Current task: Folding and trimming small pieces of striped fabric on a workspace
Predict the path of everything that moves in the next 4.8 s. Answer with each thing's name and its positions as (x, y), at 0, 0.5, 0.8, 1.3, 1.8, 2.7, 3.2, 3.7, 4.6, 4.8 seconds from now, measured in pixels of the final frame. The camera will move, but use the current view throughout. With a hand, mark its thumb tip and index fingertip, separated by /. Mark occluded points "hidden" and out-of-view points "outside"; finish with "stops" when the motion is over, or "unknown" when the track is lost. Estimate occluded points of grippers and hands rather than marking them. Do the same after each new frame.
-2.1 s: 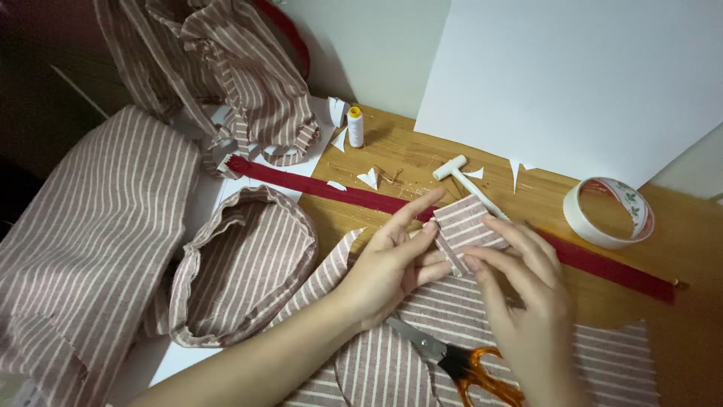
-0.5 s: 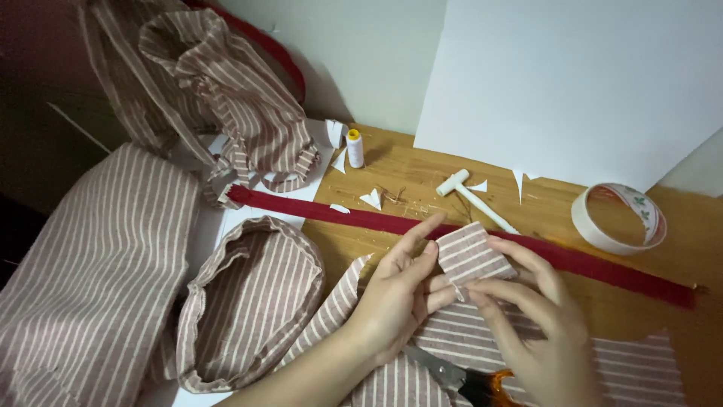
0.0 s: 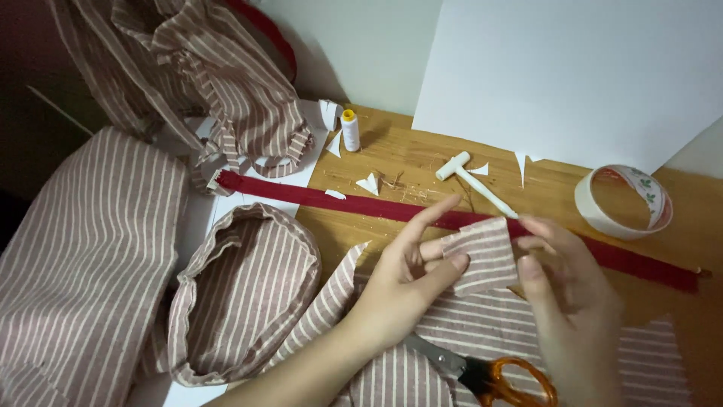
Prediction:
small striped fabric piece: (482, 257) (486, 260) (498, 257) (504, 258) (500, 259) (509, 265) (514, 274) (509, 257) (489, 248) (488, 249)
left hand: (466, 266)/(461, 196) (478, 274)/(483, 227) (471, 268)/(468, 249) (475, 271)/(472, 256) (473, 269)/(467, 254) (477, 275)/(476, 260) (480, 277)/(482, 264) (477, 267)/(471, 256) (464, 258)/(456, 242) (467, 258)/(460, 247)
right hand: (524, 262)/(524, 226) (518, 256)/(512, 249) (537, 254)/(529, 243) (536, 265)/(515, 249) (502, 284)/(547, 249) (496, 284)/(501, 242) (492, 289)/(496, 246) (497, 290)/(518, 230) (503, 280)/(509, 242) (497, 282)/(499, 250)

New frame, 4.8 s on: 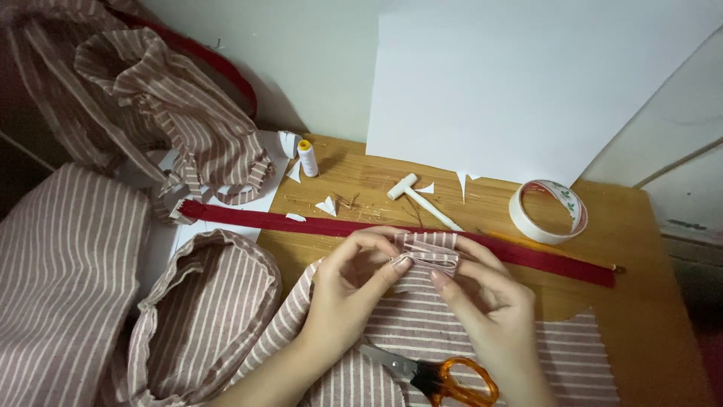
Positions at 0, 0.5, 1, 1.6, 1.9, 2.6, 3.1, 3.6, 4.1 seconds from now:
small striped fabric piece: (425, 257) (431, 266) (424, 250) (433, 241) (405, 248) (418, 266) (423, 273) (420, 269) (420, 259)
left hand: (404, 266)/(397, 256) (401, 260)/(400, 229) (409, 276)/(383, 214) (396, 259)/(368, 213) (389, 253)/(370, 208) (393, 251)/(391, 209) (398, 253)/(406, 212) (402, 262)/(403, 210) (403, 259)/(423, 245)
right hand: (436, 286)/(438, 258) (445, 289)/(445, 262) (449, 300)/(450, 238) (457, 274)/(467, 227) (422, 305)/(415, 258) (452, 268)/(452, 237) (442, 267)/(436, 256) (435, 278)/(431, 261) (430, 273)/(443, 244)

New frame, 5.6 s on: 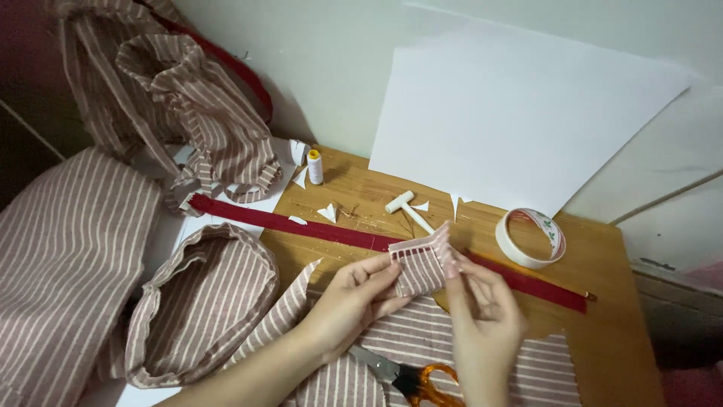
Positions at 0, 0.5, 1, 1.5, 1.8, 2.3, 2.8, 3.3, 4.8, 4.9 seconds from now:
small striped fabric piece: (424, 263) (414, 263) (416, 260) (423, 266) (409, 262) (409, 266) (411, 264) (406, 257) stops
left hand: (401, 276)/(418, 263) (405, 275)/(423, 255) (401, 274)/(415, 248) (395, 268)/(412, 268) (390, 259)/(405, 262) (389, 259)/(406, 261) (393, 258)/(409, 260) (380, 253)/(399, 246) (403, 270)/(408, 246) (404, 269)/(415, 251)
right hand: (445, 279)/(452, 266) (414, 295)/(417, 278) (422, 295)/(436, 257) (452, 271)/(453, 258) (432, 280)/(452, 251) (434, 280)/(439, 269) (437, 279)/(440, 268) (521, 240)/(524, 231) (435, 281)/(440, 262) (427, 288)/(432, 260)

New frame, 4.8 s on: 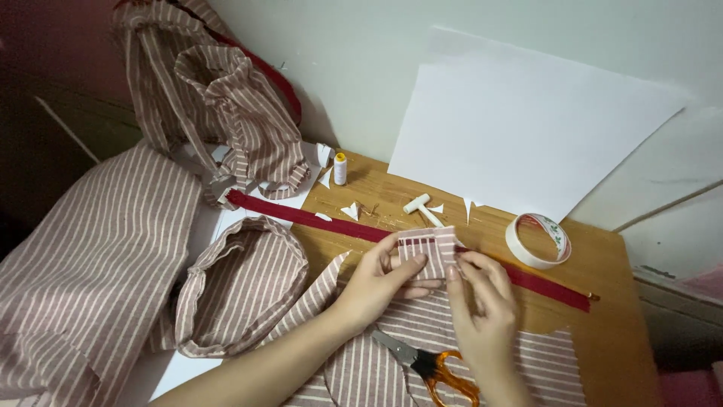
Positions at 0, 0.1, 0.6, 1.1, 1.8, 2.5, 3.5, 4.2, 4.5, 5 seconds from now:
small striped fabric piece: (427, 252) (426, 254) (427, 253) (432, 264) (441, 259) (439, 263) (437, 262) (429, 258) (429, 261) (430, 264)
left hand: (425, 264)/(429, 243) (427, 262)/(436, 248) (427, 266)/(439, 251) (433, 272)/(440, 278) (428, 273)/(426, 249) (428, 269)/(427, 255) (425, 269)/(424, 236) (417, 254)/(427, 234) (416, 255)/(425, 239) (433, 284)/(434, 256)
right hand: (453, 276)/(458, 259) (445, 282)/(451, 256) (430, 287)/(443, 249) (445, 280)/(452, 266) (441, 284)/(474, 241) (447, 282)/(466, 265) (446, 291)/(451, 267) (417, 296)/(434, 252) (418, 294)/(427, 255) (446, 278)/(450, 262)

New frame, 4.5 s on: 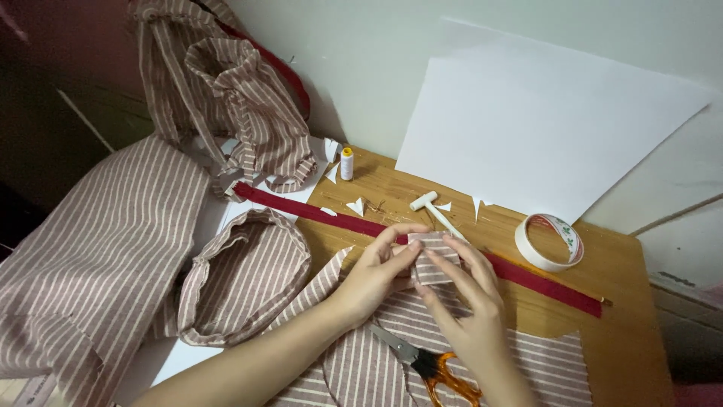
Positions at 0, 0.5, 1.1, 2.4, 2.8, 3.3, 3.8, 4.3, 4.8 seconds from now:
left hand: (421, 251)/(431, 235) (438, 281)/(440, 253) (424, 259)/(419, 260) (421, 256)/(405, 258) (422, 253)/(413, 237) (420, 257)/(419, 227) (430, 271)/(440, 250) (435, 276)/(442, 256) (434, 277)/(442, 259)
right hand: (422, 291)/(432, 252) (452, 277)/(457, 260) (443, 277)/(468, 240) (434, 276)/(460, 250) (432, 284)/(441, 264) (451, 283)/(454, 263) (453, 271)/(477, 231) (445, 279)/(471, 246) (448, 276)/(490, 234)

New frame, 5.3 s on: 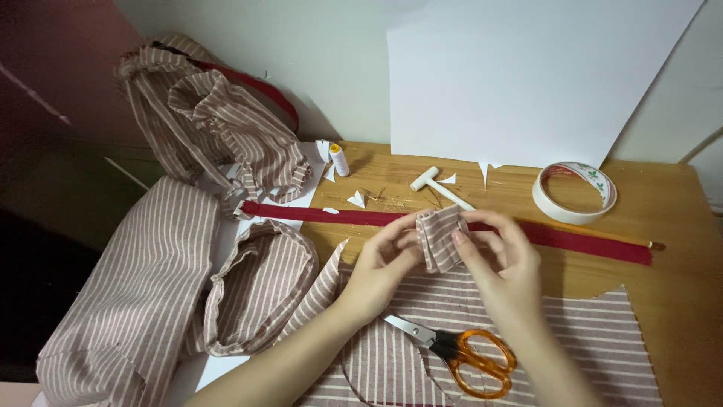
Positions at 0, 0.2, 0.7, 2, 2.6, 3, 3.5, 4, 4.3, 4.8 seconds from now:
small striped fabric piece: (441, 239) (428, 240) (446, 234) (456, 231) (453, 235) (449, 244) stops
left hand: (427, 249)/(430, 209) (428, 252)/(428, 212) (434, 248)/(434, 225) (433, 250)/(434, 225) (422, 243)/(423, 205) (431, 248)/(427, 228) (433, 248)/(415, 237) (428, 241)/(425, 238) (423, 237)/(426, 228) (420, 237)/(425, 229)
right hand: (454, 241)/(468, 217) (441, 252)/(442, 228) (446, 252)/(444, 244) (461, 238)/(473, 197) (455, 244)/(475, 199) (457, 251)/(469, 214) (458, 244)/(473, 222) (472, 235)/(476, 214) (479, 233)/(466, 216) (478, 236)/(465, 215)

